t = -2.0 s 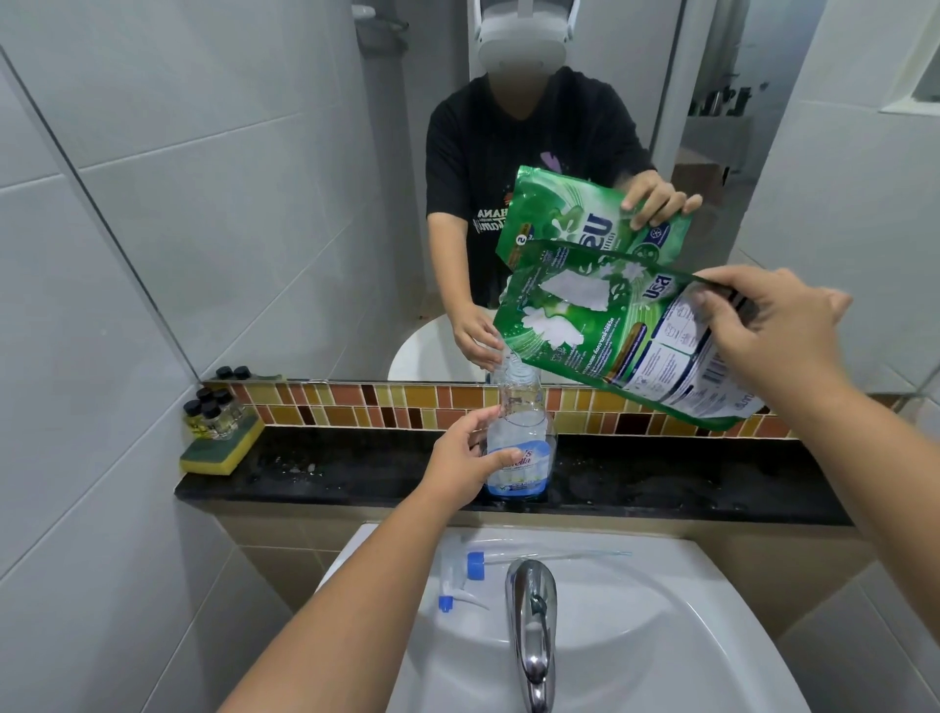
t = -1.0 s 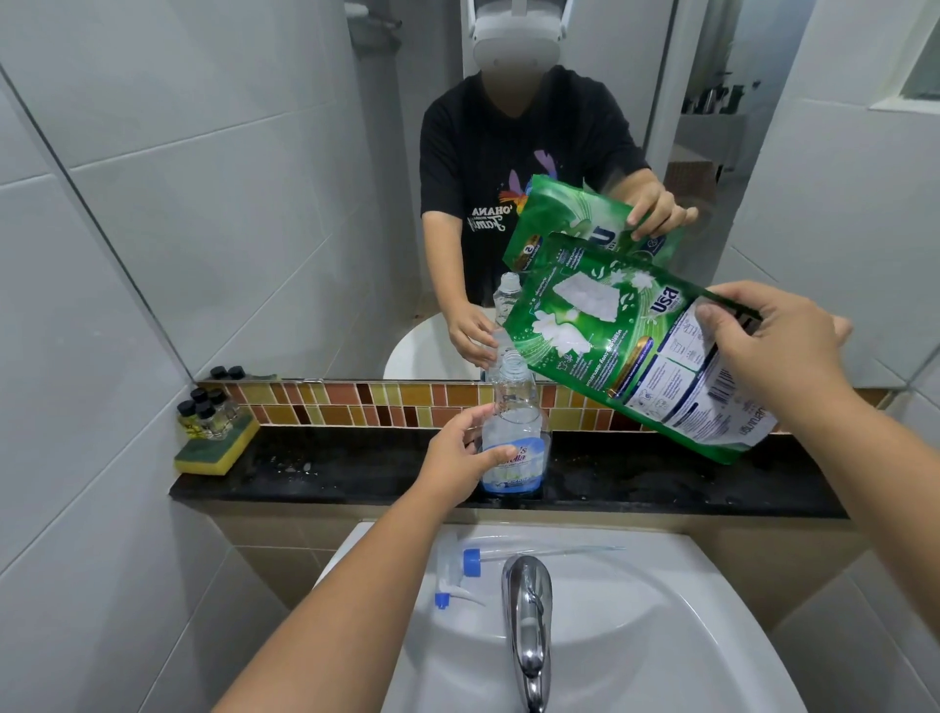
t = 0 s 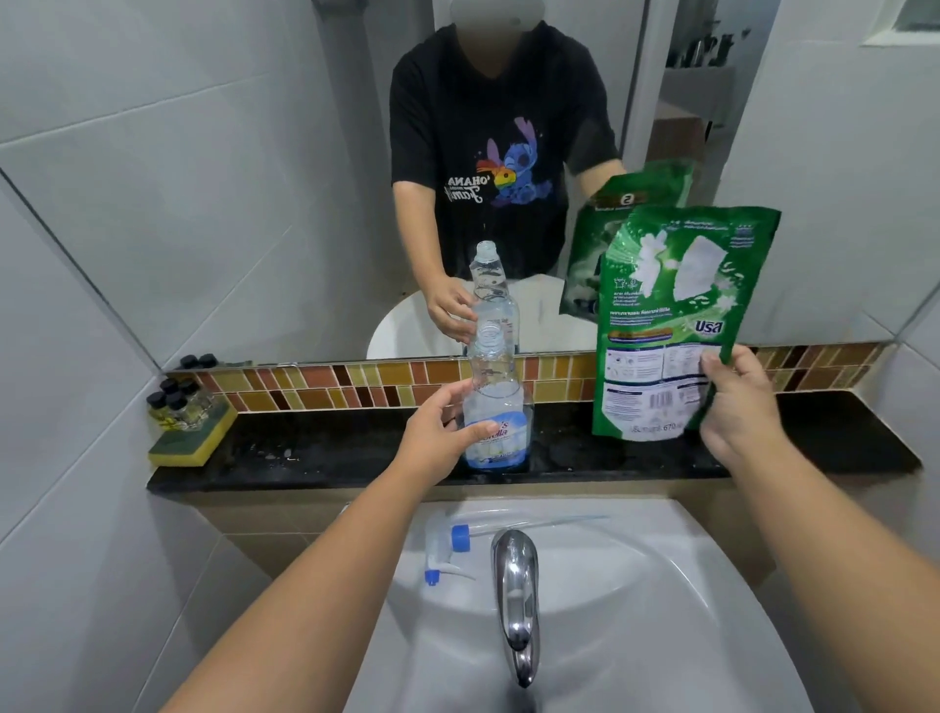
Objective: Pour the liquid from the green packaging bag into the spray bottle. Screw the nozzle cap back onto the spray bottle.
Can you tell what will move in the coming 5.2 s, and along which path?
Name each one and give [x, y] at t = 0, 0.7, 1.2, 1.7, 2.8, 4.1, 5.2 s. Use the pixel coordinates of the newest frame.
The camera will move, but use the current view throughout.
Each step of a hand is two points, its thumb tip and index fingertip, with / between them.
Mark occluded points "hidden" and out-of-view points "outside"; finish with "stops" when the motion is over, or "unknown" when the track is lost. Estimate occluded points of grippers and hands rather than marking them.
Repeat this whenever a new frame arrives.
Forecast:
green refill pouch: [676, 318] [635, 355] [645, 364] [633, 381] stops
clear spray bottle with blue label: [495, 409] [494, 405] [495, 404] [495, 404] [450, 406] [505, 443] [527, 446]
white and blue spray nozzle cap: [442, 544] [442, 544] [442, 544] [442, 544] [439, 547] outside [620, 308]
left hand: [496, 422]/[479, 381] [494, 425]/[477, 379] [497, 423]/[478, 379] [497, 421]/[480, 377] [445, 427]/[442, 391] [509, 469]/[490, 419] [531, 466]/[516, 403]
right hand: [702, 361]/[703, 351] [657, 382]/[664, 367] [657, 392]/[666, 365] [659, 427]/[690, 396] [456, 539]/[436, 515] [836, 0]/outside [605, 348]/[655, 259]

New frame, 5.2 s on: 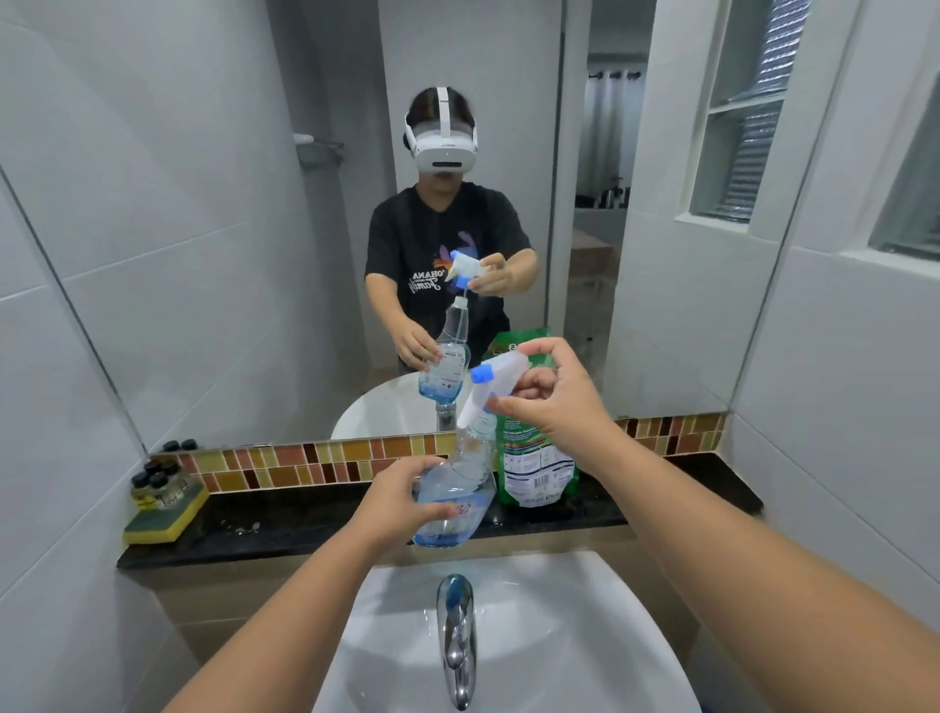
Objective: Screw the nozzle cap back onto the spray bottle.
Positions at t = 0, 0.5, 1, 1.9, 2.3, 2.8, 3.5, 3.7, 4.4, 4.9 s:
clear spray bottle with blue label: [457, 492] [454, 483] [454, 482] [410, 505] [406, 508] [412, 524] [409, 513] [402, 509] [333, 503] [207, 474]
white and blue spray nozzle cap: [493, 382] [486, 379] [463, 376] [408, 412] [422, 425] [407, 433] [410, 410] [406, 408] [296, 401] [178, 385]
left hand: [460, 507]/[449, 461] [460, 491]/[447, 450] [458, 493]/[445, 453] [408, 523]/[403, 484] [409, 525]/[400, 484] [409, 541]/[406, 497] [414, 526]/[397, 487] [409, 517]/[384, 481] [340, 513]/[324, 472] [217, 488]/[206, 446]
right hand: [486, 406]/[516, 355] [477, 396]/[496, 332] [448, 402]/[479, 332] [409, 409]/[421, 395] [405, 398]/[391, 406] [415, 438]/[422, 417] [410, 446]/[432, 423] [404, 440]/[437, 423] [288, 421]/[314, 411] [181, 394]/[207, 402]

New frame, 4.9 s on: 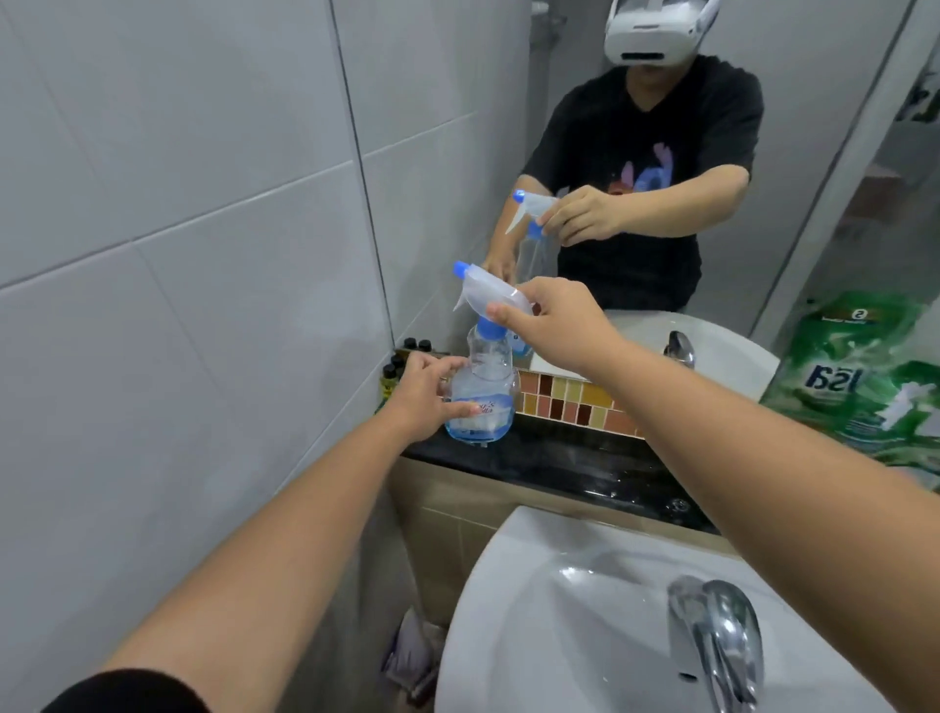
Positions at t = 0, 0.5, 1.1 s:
clear spray bottle with blue label: [482, 394] [460, 387] [458, 389]
white and blue spray nozzle cap: [491, 295] [464, 295] [450, 296]
left hand: [478, 407]/[465, 358] [456, 400]/[452, 360] [451, 395]/[441, 352]
right hand: [487, 306]/[505, 320] [464, 297]/[476, 318] [450, 319]/[455, 315]

